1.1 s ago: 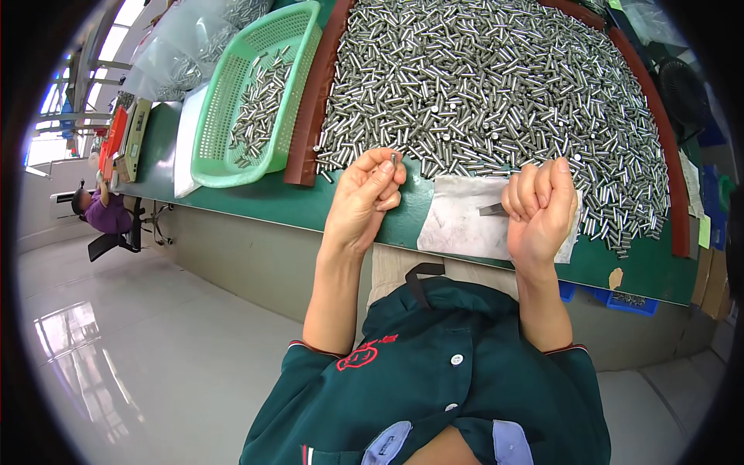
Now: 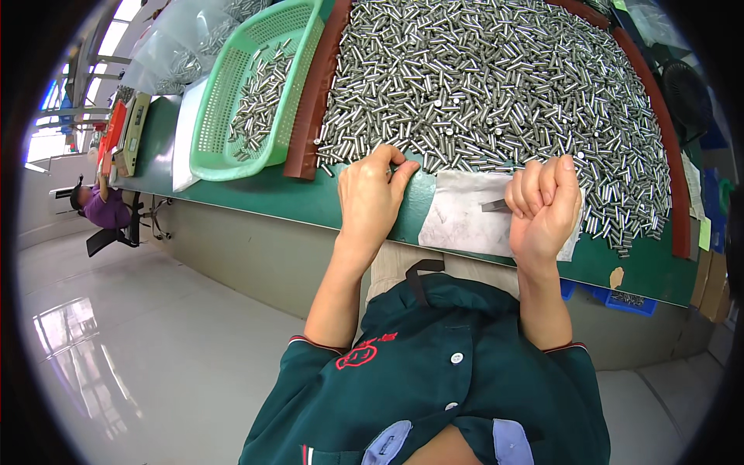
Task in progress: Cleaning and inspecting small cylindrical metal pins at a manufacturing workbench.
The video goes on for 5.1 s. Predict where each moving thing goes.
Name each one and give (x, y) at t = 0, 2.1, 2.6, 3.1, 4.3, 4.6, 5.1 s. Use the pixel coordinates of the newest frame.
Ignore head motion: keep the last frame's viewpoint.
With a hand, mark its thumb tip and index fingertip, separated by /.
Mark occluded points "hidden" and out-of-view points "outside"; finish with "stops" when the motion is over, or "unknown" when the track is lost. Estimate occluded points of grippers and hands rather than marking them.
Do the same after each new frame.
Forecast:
small steel pin: hidden hidden (405, 155) (399, 155) (476, 204) stops
left hand: (410, 166)/(394, 164) (378, 152)/(382, 150) (396, 160)/(404, 149) (390, 153)/(403, 150) (466, 208)/(461, 209) stops

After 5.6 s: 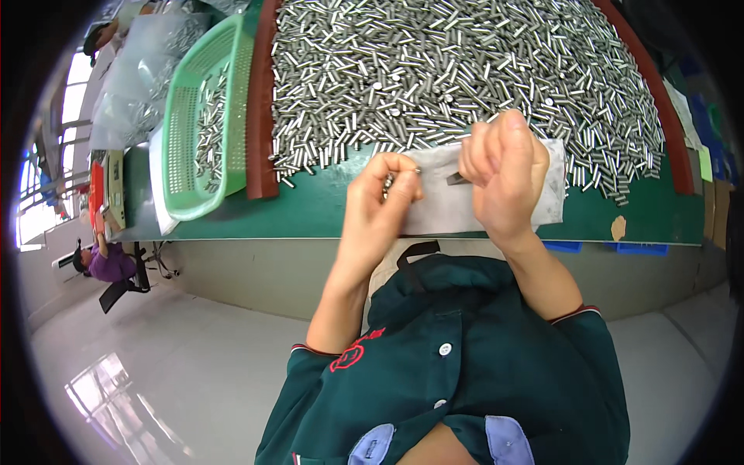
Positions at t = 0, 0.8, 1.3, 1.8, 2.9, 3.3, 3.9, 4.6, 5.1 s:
flat metal scraper blade: (458, 179) (453, 179) (453, 177) (455, 179) hidden hidden (455, 180) (458, 178) (481, 179)
small steel pin: hidden hidden hidden hidden hidden hidden (365, 159) (418, 179) (453, 189)
left hand: (406, 176)/(408, 176) (176, 144)/(163, 137) (342, 149)/(336, 143) (353, 158)/(350, 154) (398, 160)/(397, 155) (376, 156)/(375, 137) (358, 167)/(352, 161) (409, 183)/(411, 172) (441, 198)/(439, 192)

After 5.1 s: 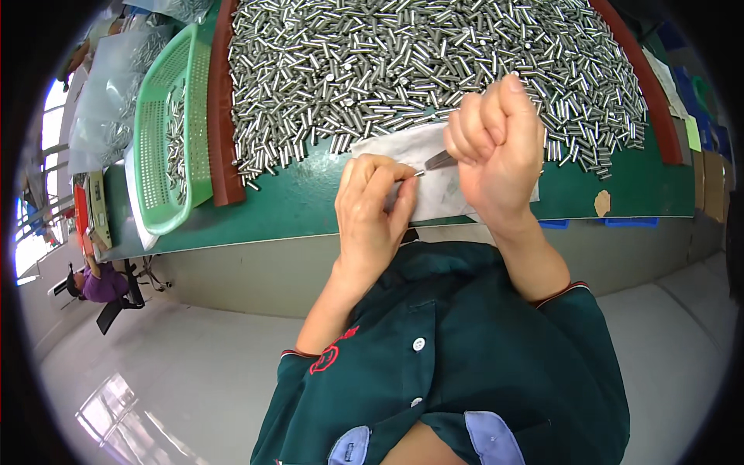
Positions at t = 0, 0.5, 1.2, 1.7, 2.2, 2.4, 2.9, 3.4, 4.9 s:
flat metal scraper blade: (441, 160) (443, 166) (437, 166) (432, 166) (433, 169) (430, 169) stops
small steel pin: (418, 173) (418, 173) (418, 173) (419, 175) (402, 172) (358, 161) hidden hidden hidden
left hand: (407, 184)/(404, 178) (405, 182)/(402, 179) (405, 182)/(402, 179) (407, 184)/(406, 179) (390, 177)/(390, 167) (344, 162)/(362, 147) (329, 143)/(310, 154) (323, 136)/(314, 145) (324, 151)/(319, 151)

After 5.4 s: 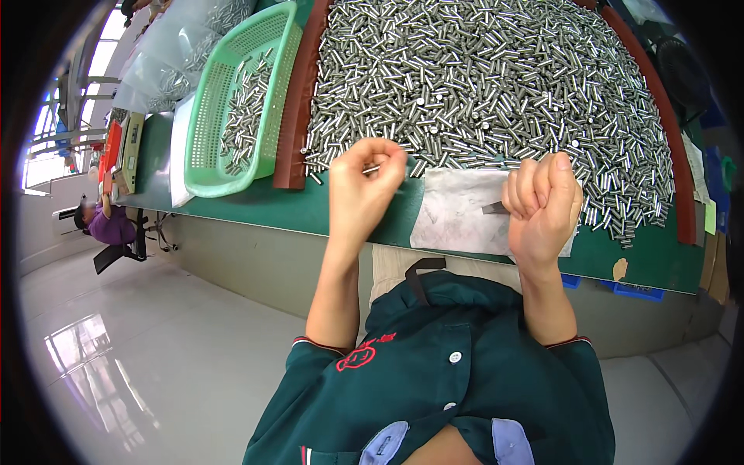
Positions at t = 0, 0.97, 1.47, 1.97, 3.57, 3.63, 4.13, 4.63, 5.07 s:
small steel pin: hidden (413, 165) (413, 163) (415, 163) (476, 211) (476, 211) (476, 211) (476, 208) (409, 189)
left hand: (394, 155)/(394, 157) (414, 175)/(404, 163) (413, 174)/(405, 162) (410, 170)/(411, 163) (462, 217)/(462, 214) (462, 217)/(462, 214) (464, 217)/(461, 216) (466, 216)/(464, 214) (401, 188)/(412, 179)

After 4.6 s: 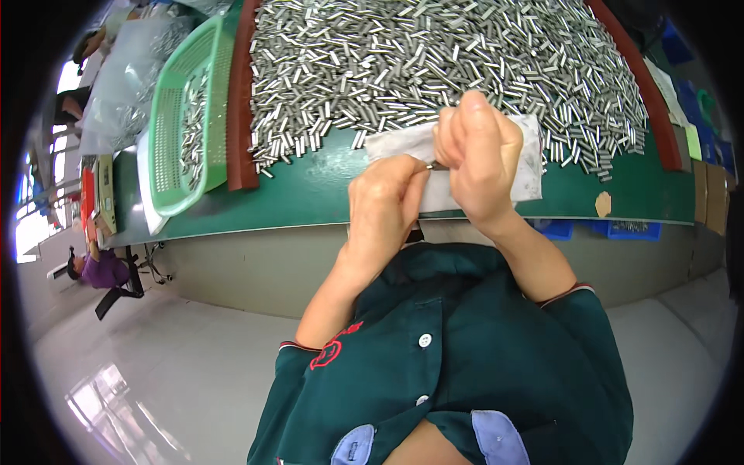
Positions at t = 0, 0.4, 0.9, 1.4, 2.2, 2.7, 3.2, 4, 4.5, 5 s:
small steel pin: (428, 166) (352, 161) hidden hidden hidden hidden hidden hidden hidden hidden
small steel pin: (266, 173) (266, 173) (266, 173) (266, 173) (266, 173) (294, 181) (333, 192) (422, 170) stops
left hand: (419, 176)/(416, 175) (342, 161)/(353, 151) (363, 167)/(357, 166) (354, 172)/(349, 175) (242, 252)/(235, 252) (268, 191)/(268, 193) (322, 184)/(323, 184) (413, 182)/(404, 178) stops
right hand: (468, 97)/(467, 149) (482, 88)/(482, 142) (483, 87)/(487, 141) (486, 85)/(488, 138) (502, 76)/(497, 128) (507, 80)/(501, 133) (499, 82)/(495, 136) (506, 83)/(500, 138) unknown

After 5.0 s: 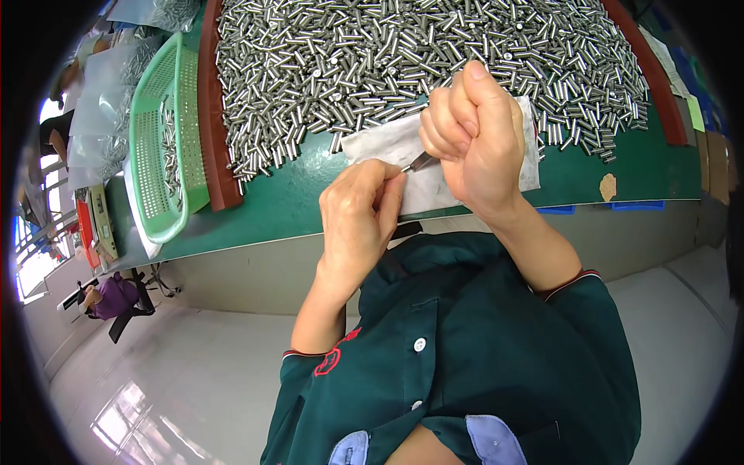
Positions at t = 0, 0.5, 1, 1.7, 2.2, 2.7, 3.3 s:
small steel pin: (406, 169) (406, 167) (335, 158) hidden hidden hidden hidden
left hand: (394, 181)/(388, 184) (395, 179)/(388, 182) (327, 163)/(338, 144) (329, 149)/(325, 150) (312, 149)/(315, 143) (303, 146)/(317, 134) (341, 150)/(330, 145)

